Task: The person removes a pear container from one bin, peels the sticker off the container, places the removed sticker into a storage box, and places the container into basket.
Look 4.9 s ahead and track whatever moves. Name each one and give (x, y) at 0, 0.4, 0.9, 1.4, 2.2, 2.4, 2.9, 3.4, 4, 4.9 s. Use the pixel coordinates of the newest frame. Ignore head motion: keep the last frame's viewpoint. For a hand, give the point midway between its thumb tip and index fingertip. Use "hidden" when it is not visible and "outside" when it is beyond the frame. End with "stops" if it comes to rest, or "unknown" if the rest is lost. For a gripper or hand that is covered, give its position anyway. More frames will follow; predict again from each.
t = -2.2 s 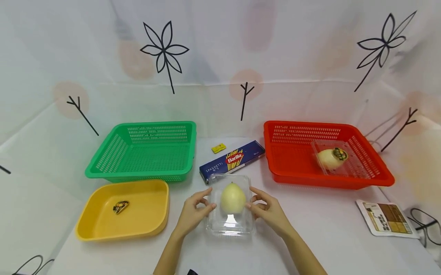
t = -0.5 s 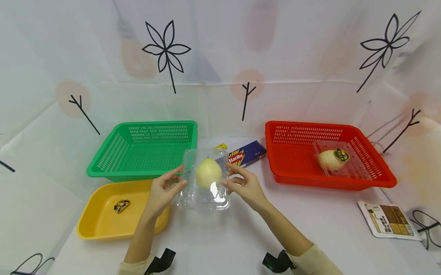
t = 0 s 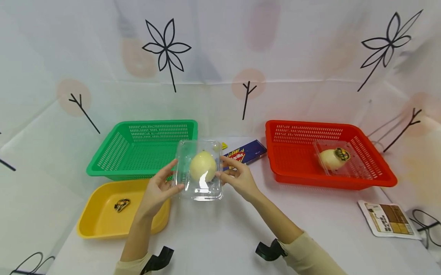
clear plastic pear container: (198, 170) (194, 166) (188, 158) (178, 150) (171, 141) (168, 141) (163, 142) (161, 144) (164, 149) (162, 153)
left hand: (185, 174) (182, 174) (176, 167) (166, 160) (158, 151) (156, 152) (150, 149) (145, 145) (151, 146) (151, 146)
right hand: (224, 167) (219, 162) (213, 155) (202, 151) (193, 148) (190, 150) (183, 152) (180, 152) stops

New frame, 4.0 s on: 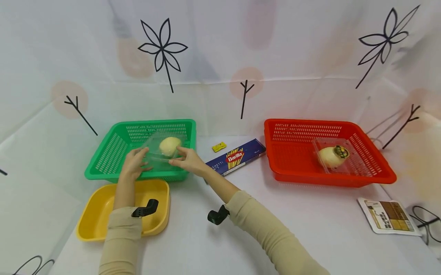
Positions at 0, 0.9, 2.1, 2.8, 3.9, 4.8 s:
clear plastic pear container: (162, 150) (160, 154) (150, 154) (144, 153) (134, 153) (136, 153)
left hand: (149, 147) (149, 147) (133, 148) (170, 142) (164, 136) (217, 136)
right hand: (179, 154) (178, 151) (177, 149) (195, 150) (274, 147) (345, 145)

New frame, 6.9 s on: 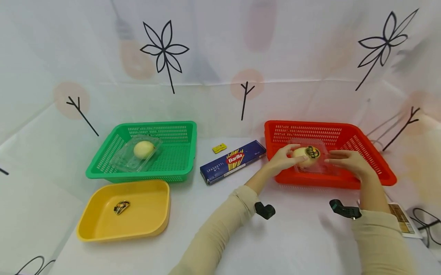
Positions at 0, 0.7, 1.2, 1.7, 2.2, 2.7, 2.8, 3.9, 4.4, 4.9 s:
clear plastic pear container: (308, 157) (304, 155) (305, 156) (308, 155) (311, 149) (315, 148) (316, 148) (308, 158) (297, 162) (280, 169)
round black and gold sticker: (312, 152) (307, 152) (307, 151) (308, 148) (312, 140) (318, 139) (318, 140) (308, 148) (298, 154) (280, 161)
left hand: (310, 152) (309, 153) (308, 154) (307, 152) (308, 148) (309, 149) (309, 149) (295, 161) (284, 168) (267, 175)
right hand: (334, 156) (328, 155) (329, 153) (332, 150) (337, 145) unknown

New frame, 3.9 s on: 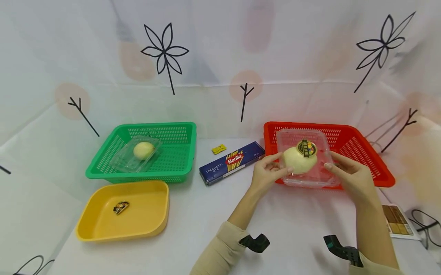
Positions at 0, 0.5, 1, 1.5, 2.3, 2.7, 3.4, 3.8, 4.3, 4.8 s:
clear plastic pear container: (306, 158) (295, 163) (279, 169) (266, 173) (246, 184) (242, 191) (241, 198) stops
round black and gold sticker: (307, 148) (296, 155) (279, 161) (265, 165) (246, 176) (243, 182) (241, 190) stops
left hand: (294, 161) (283, 169) (266, 175) (252, 181) (232, 192) (229, 198) (229, 205) (230, 205) (231, 192) (243, 184)
right hand: (334, 158) (325, 164) (307, 171) (293, 176) (272, 191) (269, 197) (266, 205) (265, 205) (266, 194) (263, 185)

